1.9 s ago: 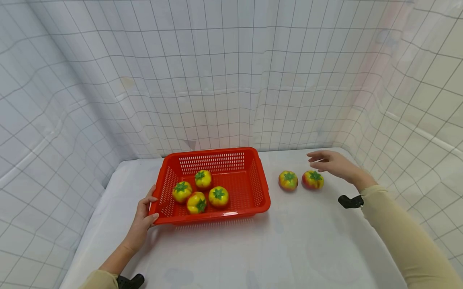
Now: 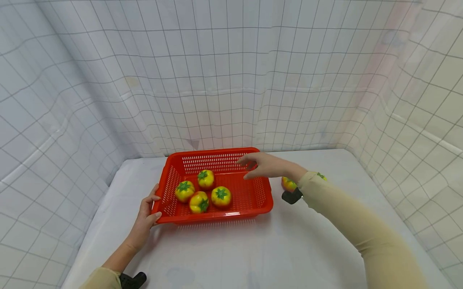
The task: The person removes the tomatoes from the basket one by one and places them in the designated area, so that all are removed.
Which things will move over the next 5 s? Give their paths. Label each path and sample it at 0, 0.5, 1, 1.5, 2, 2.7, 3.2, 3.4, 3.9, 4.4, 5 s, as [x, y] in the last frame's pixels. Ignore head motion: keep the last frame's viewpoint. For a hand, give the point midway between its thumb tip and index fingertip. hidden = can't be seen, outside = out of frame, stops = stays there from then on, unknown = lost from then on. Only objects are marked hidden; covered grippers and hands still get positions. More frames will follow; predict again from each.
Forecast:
right hand: [233, 172] [223, 175] [217, 182] [214, 187] [215, 192] [213, 195] stops

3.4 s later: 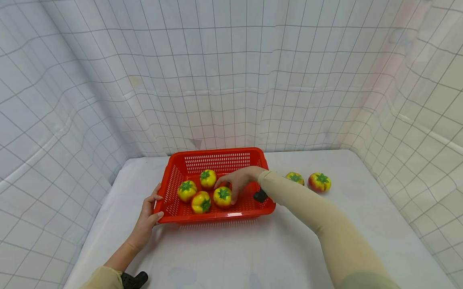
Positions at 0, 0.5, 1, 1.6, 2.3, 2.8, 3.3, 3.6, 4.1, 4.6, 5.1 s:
yellow-red tomato with green stem: [223, 197] [223, 197] [223, 197] [223, 197] [224, 192] [230, 178] [246, 167] [256, 164] [274, 160] [291, 160] [309, 164]
right hand: [215, 196] [216, 197] [216, 197] [215, 197] [217, 192] [223, 179] [239, 168] [250, 164] [266, 160] [284, 160] [303, 163]

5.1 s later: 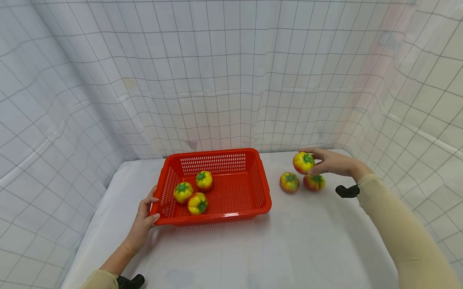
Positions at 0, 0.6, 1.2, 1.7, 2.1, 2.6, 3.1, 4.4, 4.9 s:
yellow-red tomato with green stem: [304, 163] [319, 164] [337, 167] [339, 174] [339, 178] stops
right hand: [297, 163] [313, 163] [330, 167] [332, 173] [331, 177] [331, 178] [331, 178] [344, 175] [346, 164]

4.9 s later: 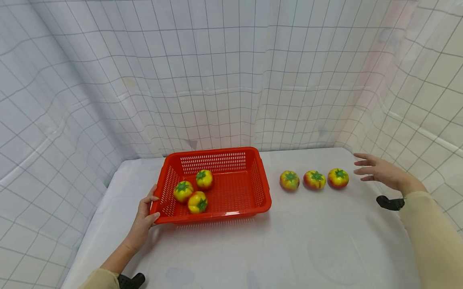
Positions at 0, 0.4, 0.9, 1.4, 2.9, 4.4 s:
right hand: [346, 162] [332, 157] [307, 157] [282, 160] [221, 163] [202, 171]

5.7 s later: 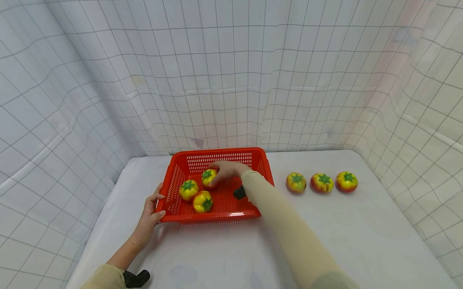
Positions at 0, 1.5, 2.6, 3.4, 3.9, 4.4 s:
yellow-red tomato with green stem: [210, 178] [210, 178] [212, 178] [217, 169] [224, 165] [233, 167]
right hand: [201, 177] [201, 178] [202, 179] [207, 170] [215, 167] [225, 168]

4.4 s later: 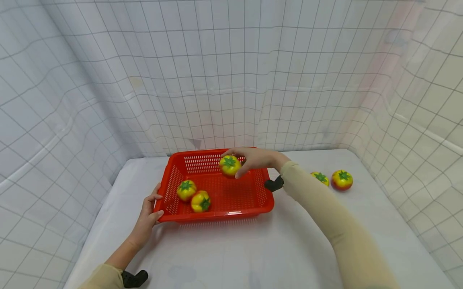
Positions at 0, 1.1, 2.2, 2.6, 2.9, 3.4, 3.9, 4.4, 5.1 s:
yellow-red tomato with green stem: [230, 166] [275, 172] [297, 196] [297, 204] [297, 208] stops
right hand: [222, 167] [266, 173] [289, 196] [290, 204] [290, 207] [291, 207] stops

